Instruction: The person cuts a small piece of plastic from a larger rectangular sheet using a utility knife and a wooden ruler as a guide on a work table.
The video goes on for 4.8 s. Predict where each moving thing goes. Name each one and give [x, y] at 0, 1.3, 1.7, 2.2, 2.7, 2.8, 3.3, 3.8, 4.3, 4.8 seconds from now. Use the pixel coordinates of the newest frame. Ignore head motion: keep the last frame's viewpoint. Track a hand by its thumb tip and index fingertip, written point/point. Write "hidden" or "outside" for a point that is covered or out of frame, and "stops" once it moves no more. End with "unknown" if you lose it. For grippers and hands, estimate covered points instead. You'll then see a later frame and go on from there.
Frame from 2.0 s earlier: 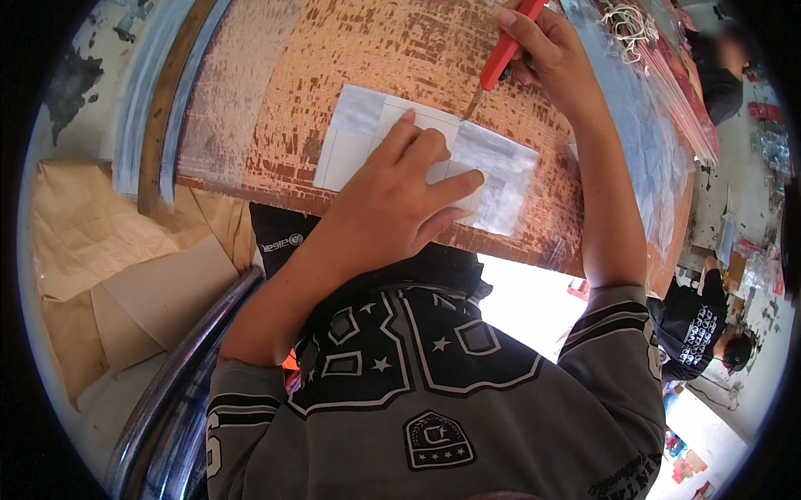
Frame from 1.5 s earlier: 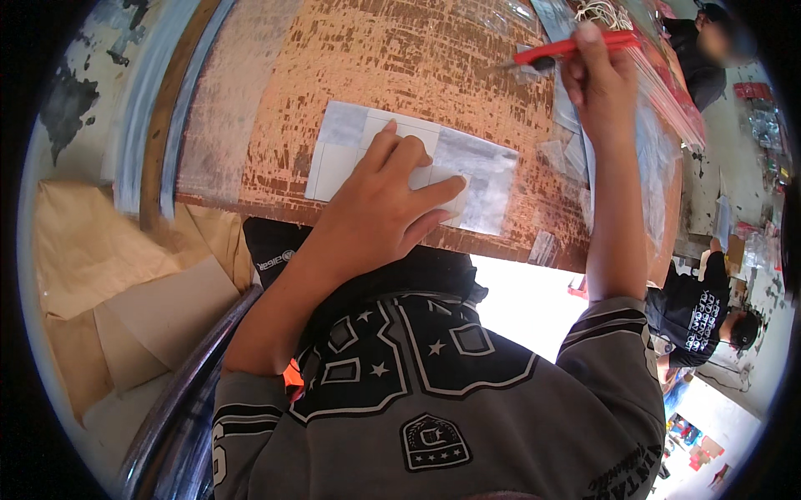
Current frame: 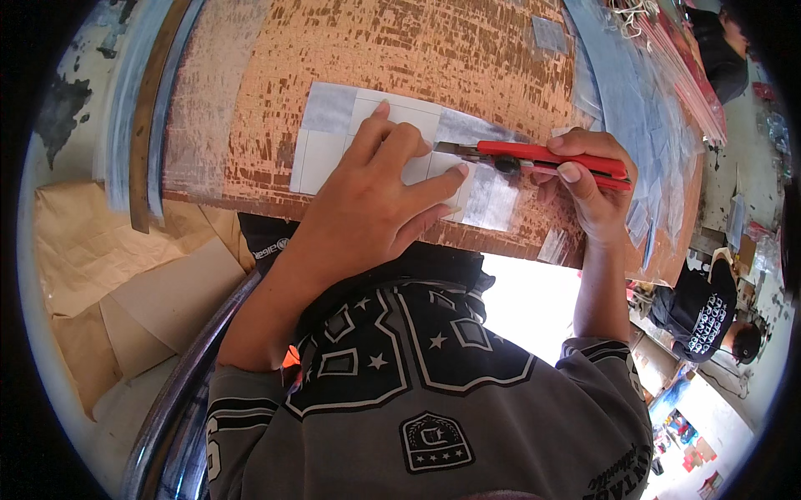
red utility knife: [536, 159] [540, 170] [547, 172] [559, 177] [565, 181] [566, 182] [568, 187] [622, 144] [595, 135] [593, 126]
white T-shaped paper template: [380, 160] [381, 159] [381, 160] [381, 160] [381, 161] [382, 161] [382, 162] [384, 158] [294, 131] [237, 126]
left hand: [438, 211]/[463, 174] [438, 210]/[462, 174] [438, 211]/[461, 173] [438, 210]/[464, 172] [437, 208]/[463, 172] [437, 208]/[461, 172] [436, 206]/[458, 173] [430, 202]/[453, 170] [346, 142]/[348, 110] [244, 123]/[244, 100]
right hand: [561, 169]/[553, 143] [564, 183]/[559, 156] [572, 187]/[566, 163] [584, 196]/[577, 168] [588, 201]/[584, 172] [589, 203]/[584, 174] [590, 208]/[586, 182] [628, 182]/[628, 138] [585, 158]/[589, 121] [587, 151]/[589, 113]

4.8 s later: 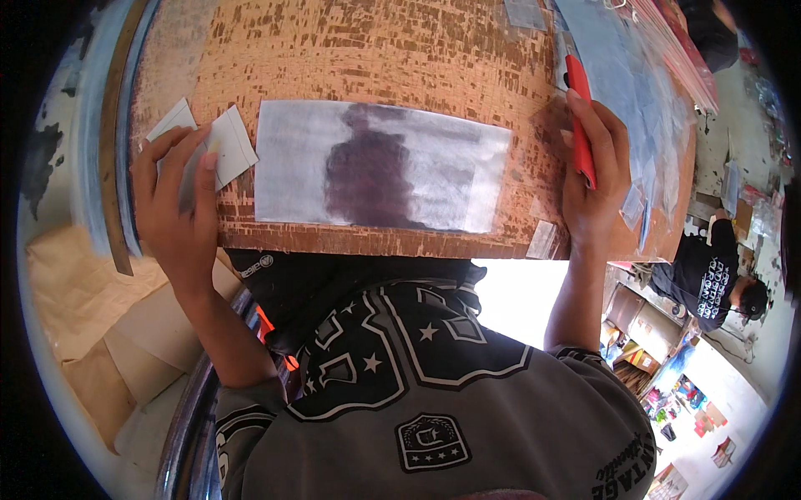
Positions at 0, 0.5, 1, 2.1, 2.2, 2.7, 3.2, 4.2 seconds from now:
red utility knife: [579, 110] [575, 103] [569, 95] [569, 97] [564, 98] [539, 96] stops
white T-shaped paper template: [196, 156] [197, 163] [202, 164] [194, 157] [191, 155] [179, 166] [179, 169] [194, 167]
left hand: [202, 153]/[199, 128] [199, 157]/[199, 135] [206, 162]/[208, 142] [227, 147]/[186, 103] [221, 149]/[181, 107] [197, 155]/[149, 122] [205, 153]/[155, 111] [247, 155]/[196, 94]
right hand: [574, 136]/[574, 95] [579, 144]/[577, 98] [588, 154]/[577, 93] [595, 145]/[593, 96] [597, 138]/[595, 97] [603, 146]/[610, 121] [584, 167]/[595, 141] unknown

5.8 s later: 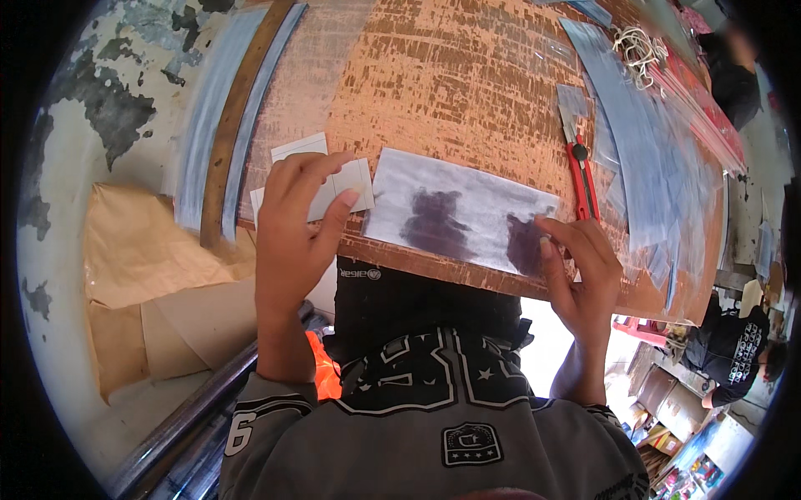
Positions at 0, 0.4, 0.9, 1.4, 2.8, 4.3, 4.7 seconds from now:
white T-shaped paper template: [310, 185] [306, 187] [293, 177] stops
stack of rectangular clear plastic sheets: [459, 212] [455, 210] [454, 207] [451, 208] [452, 204] [448, 211] [436, 210]
left hand: [348, 194]/[344, 156] [350, 194]/[357, 159] [342, 223]/[340, 198] [377, 252]/[363, 219] [368, 232]/[365, 216] [381, 190]/[363, 178] [359, 202]/[344, 191]
right hand: [549, 247]/[545, 223] [524, 229]/[527, 186] [518, 214]/[515, 175] [489, 236]/[503, 168] [487, 268]/[505, 170] [499, 224]/[509, 187] [513, 224]/[518, 208]

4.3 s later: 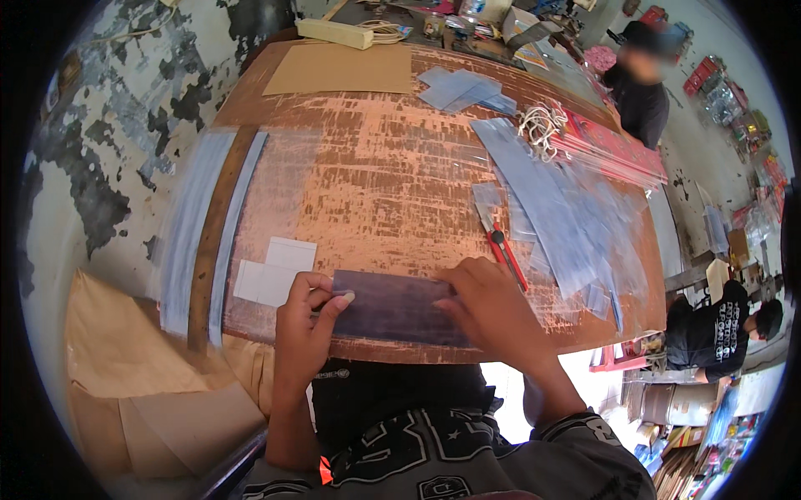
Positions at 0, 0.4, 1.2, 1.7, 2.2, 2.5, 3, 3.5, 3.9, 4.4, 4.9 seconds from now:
stack of rectangular clear plastic sheets: [400, 307] [387, 309] [401, 289] [405, 286] [398, 294] [398, 295] [415, 297] stops
left hand: [344, 297]/[329, 289] [329, 309]/[316, 300] [301, 311]/[290, 279] [331, 308]/[319, 273] [340, 312]/[332, 285] [341, 311]/[332, 285] [326, 300]/[324, 286] [308, 296]/[308, 283] [305, 300]/[302, 290] [311, 305]/[307, 293] [319, 307]/[315, 297]
right hand: [442, 309]/[444, 278] [451, 306]/[452, 293] [471, 286]/[465, 275] [475, 287]/[471, 274] [467, 293]/[463, 279] [468, 294]/[463, 280] [482, 300]/[481, 270] [503, 302]/[504, 277] [501, 300]/[502, 283] [492, 303]/[490, 287] [493, 303]/[491, 289]

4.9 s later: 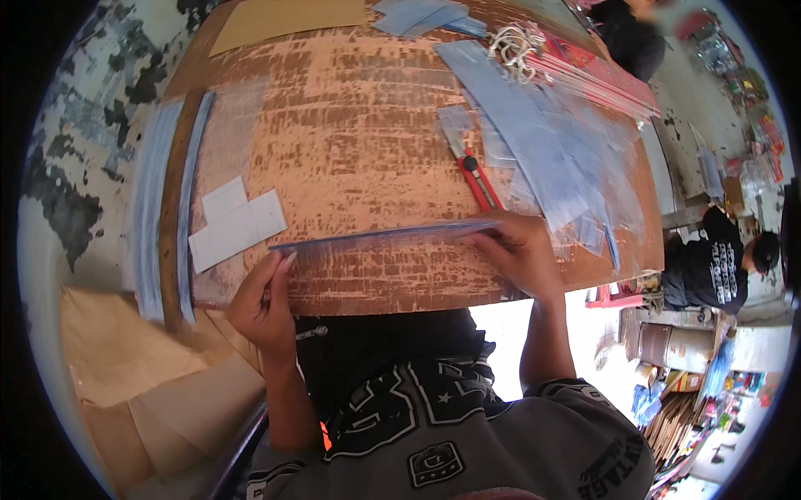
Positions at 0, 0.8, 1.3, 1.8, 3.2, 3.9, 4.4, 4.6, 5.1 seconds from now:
stack of rectangular clear plastic sheets: [386, 236] [387, 225] [370, 244] [366, 249] [361, 249] [350, 271] [351, 239] [349, 249] [355, 248]
left hand: [280, 265]/[274, 254] [297, 254]/[296, 256] [296, 267]/[293, 278] [294, 270]/[289, 279] [281, 278]/[277, 287] [267, 305]/[264, 315] [257, 270]/[252, 272] [256, 278]/[254, 278] [263, 278]/[257, 276]
right hand: [470, 240]/[466, 225] [479, 227]/[481, 228] [469, 233]/[468, 210] [460, 242]/[457, 228] [402, 370]/[379, 357] [442, 263]/[418, 234] [441, 230]/[442, 211] [442, 238]/[442, 220] [446, 235]/[445, 225]

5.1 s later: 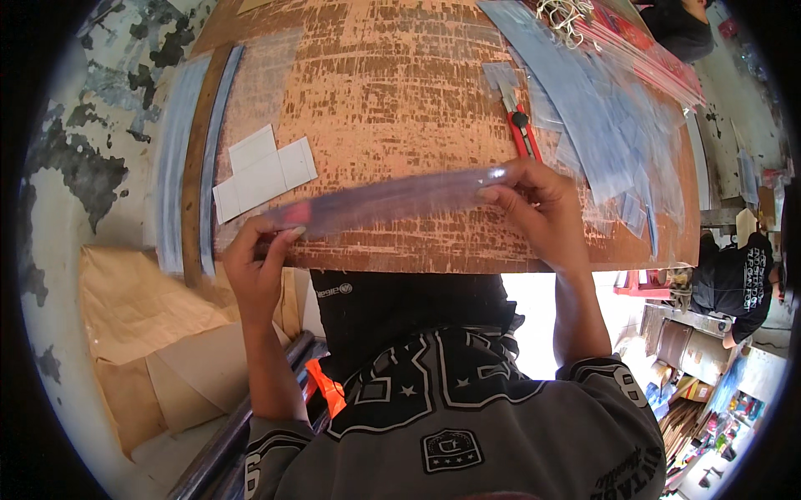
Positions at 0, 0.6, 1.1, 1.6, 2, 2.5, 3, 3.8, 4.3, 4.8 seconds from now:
left hand: [290, 228]/[284, 226] [312, 226]/[306, 234] [317, 229]/[311, 233] [307, 243]/[307, 230] [328, 269]/[319, 249] [338, 277]/[323, 254] [340, 276]/[325, 254] [339, 275]/[325, 255] [327, 274]/[318, 258] [334, 236]/[329, 218]
right hand: [488, 194]/[488, 182] [500, 166]/[504, 139] [477, 203]/[474, 185] [486, 199]/[478, 180] [489, 194]/[486, 164] [474, 210]/[466, 176] [478, 210]/[469, 175] [472, 213]/[465, 178] [467, 211]/[462, 176] [496, 186]/[484, 167]

